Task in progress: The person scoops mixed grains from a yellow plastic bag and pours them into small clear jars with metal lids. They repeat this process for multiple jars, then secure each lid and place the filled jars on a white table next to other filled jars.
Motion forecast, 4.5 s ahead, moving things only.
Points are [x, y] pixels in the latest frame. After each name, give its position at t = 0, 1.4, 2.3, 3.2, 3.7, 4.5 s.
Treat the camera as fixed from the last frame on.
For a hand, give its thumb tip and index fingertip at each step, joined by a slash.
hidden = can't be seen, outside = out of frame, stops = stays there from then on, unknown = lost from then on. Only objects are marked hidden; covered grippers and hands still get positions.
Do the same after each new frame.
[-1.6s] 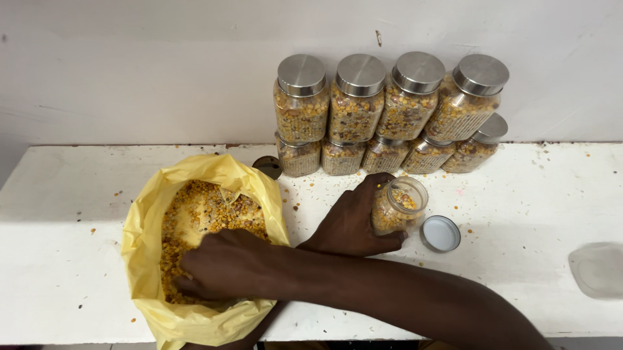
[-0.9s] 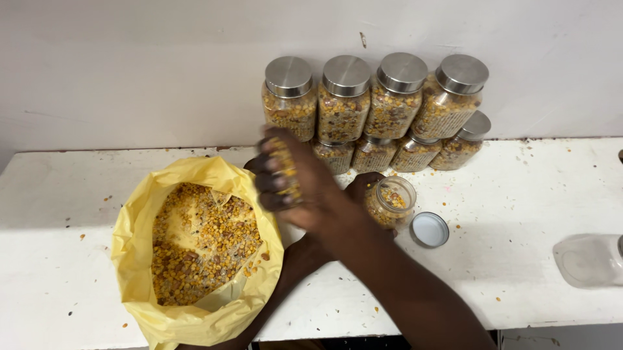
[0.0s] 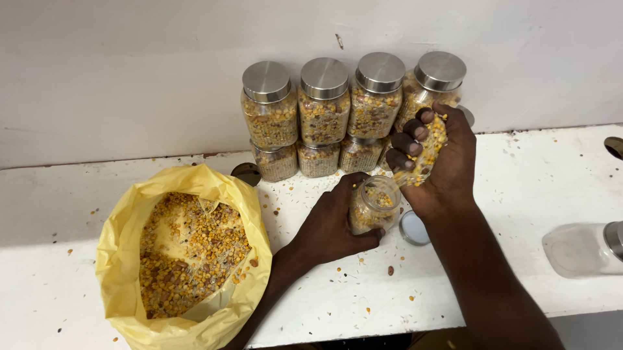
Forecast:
handful of mixed grains: hidden hidden hidden [172, 255] [291, 173] [419, 149]
right hand: [440, 105]/[434, 121] [380, 96]/[385, 136] [176, 305]/[202, 270] [138, 241]/[154, 259] [273, 134]/[284, 152] [429, 109]/[421, 124]

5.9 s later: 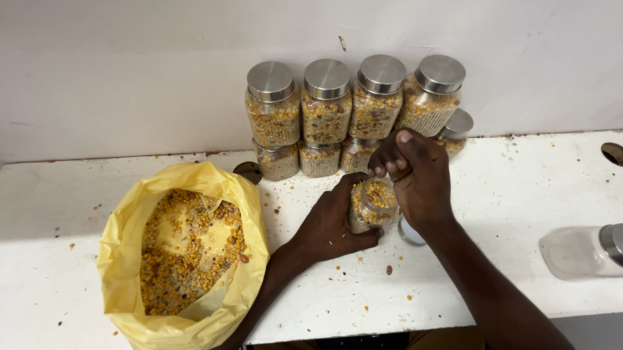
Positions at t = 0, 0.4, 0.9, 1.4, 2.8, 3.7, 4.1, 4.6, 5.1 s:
round metal lid: [411, 230] [411, 230] [411, 230] [404, 168] [382, 189] [378, 186] [380, 188] stops
right hand: [405, 133]/[406, 164] [403, 167]/[374, 171] [396, 241]/[404, 187] [409, 192]/[421, 168] [371, 213]/[389, 194] [381, 206]/[379, 189] [372, 213]/[380, 185] [379, 213]/[384, 189] [372, 212]/[387, 190]

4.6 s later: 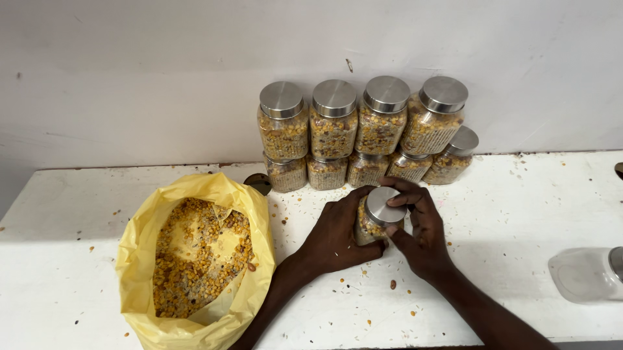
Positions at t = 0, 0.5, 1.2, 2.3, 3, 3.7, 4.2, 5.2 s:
small clear jar: [377, 219] [379, 220] [379, 220] [490, 121] stops
round metal lid: [386, 204] [388, 205] [388, 206] [524, 94] [505, 92] stops
small clear jar: [586, 274] [586, 274] [586, 274] [586, 274] [586, 274] [586, 274] [586, 274] [381, 206]
round metal lid: [616, 263] [616, 263] [616, 263] [616, 263] [616, 263] [616, 263] [616, 263] [361, 183]
left hand: [381, 250]/[373, 188] [384, 253]/[377, 187] [383, 253]/[376, 188] [393, 239]/[388, 216] [390, 235]/[388, 213] [547, 267]/[560, 203] outside [382, 199]/[370, 158]
right hand: [385, 228]/[390, 205] [379, 227]/[394, 206] [379, 228]/[390, 207] [508, 108]/[550, 91] [459, 167]/[500, 152] [379, 240]/[367, 229] [373, 240]/[373, 236] [383, 218]/[390, 172]

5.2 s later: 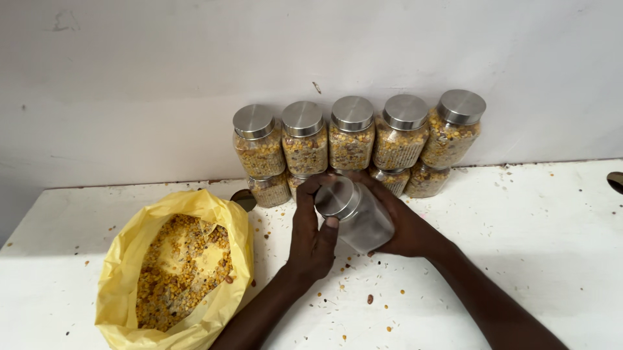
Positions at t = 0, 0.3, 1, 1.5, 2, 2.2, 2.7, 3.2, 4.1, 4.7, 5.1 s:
small clear jar: [360, 218] [349, 225] [349, 218] [348, 219] [346, 224] [348, 221] [355, 215] [352, 205] [374, 217] [374, 221] [381, 227]
round metal lid: [336, 196] [339, 199] [342, 201] [347, 200] [344, 194] [387, 210] [469, 255] stops
yellow plastic bag of grains: [175, 274] [175, 274] [175, 274] [175, 274] [175, 274] [175, 274] [175, 274] [175, 274] [172, 272] [181, 273] [189, 275]
left hand: [335, 214]/[329, 175] [344, 214]/[330, 169] [360, 223]/[329, 174] [355, 218]/[329, 168] [363, 217]/[337, 175] [396, 236]/[386, 179] [369, 219]/[343, 171] [365, 225]/[343, 176] [380, 242]/[365, 187] [379, 244]/[367, 190] [380, 250]/[370, 194]
right hand: [354, 231]/[362, 186] [354, 249]/[355, 188] [342, 250]/[355, 190] [344, 246]/[359, 187] [342, 256]/[357, 198] [330, 268]/[326, 217] [344, 251]/[360, 187] [354, 235]/[380, 172] [237, 229]/[239, 215] [154, 318]/[140, 278] [149, 320]/[154, 275]

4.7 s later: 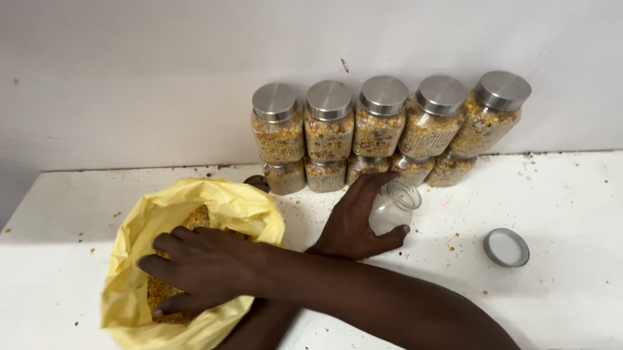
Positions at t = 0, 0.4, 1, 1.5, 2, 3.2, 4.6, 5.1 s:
handful of mixed grains: hidden hidden hidden hidden hidden [206, 249] [466, 148] [464, 148]
right hand: [166, 312]/[149, 271] [160, 313]/[162, 266] [163, 323]/[149, 295] [172, 309]/[162, 303] [179, 317]/[164, 314] [174, 214]/[188, 238] [487, 91]/[476, 116] [487, 90]/[475, 111]

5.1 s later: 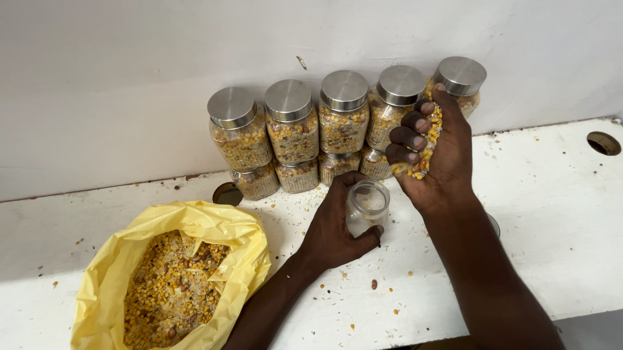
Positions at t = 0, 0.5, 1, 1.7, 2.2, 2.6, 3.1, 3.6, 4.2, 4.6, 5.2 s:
handful of mixed grains: [425, 144] [429, 142] [431, 142] [432, 143] [432, 143] [431, 139] [424, 144] [425, 146] [417, 158] [412, 162] hidden
right hand: [441, 87]/[432, 108] [443, 87]/[435, 107] [445, 91]/[437, 107] [448, 91]/[436, 107] [450, 89]/[437, 107] [442, 97]/[434, 106] [433, 106]/[427, 111] [438, 103]/[429, 109] [454, 88]/[430, 121] [452, 90]/[424, 126] [410, 113]/[399, 144]

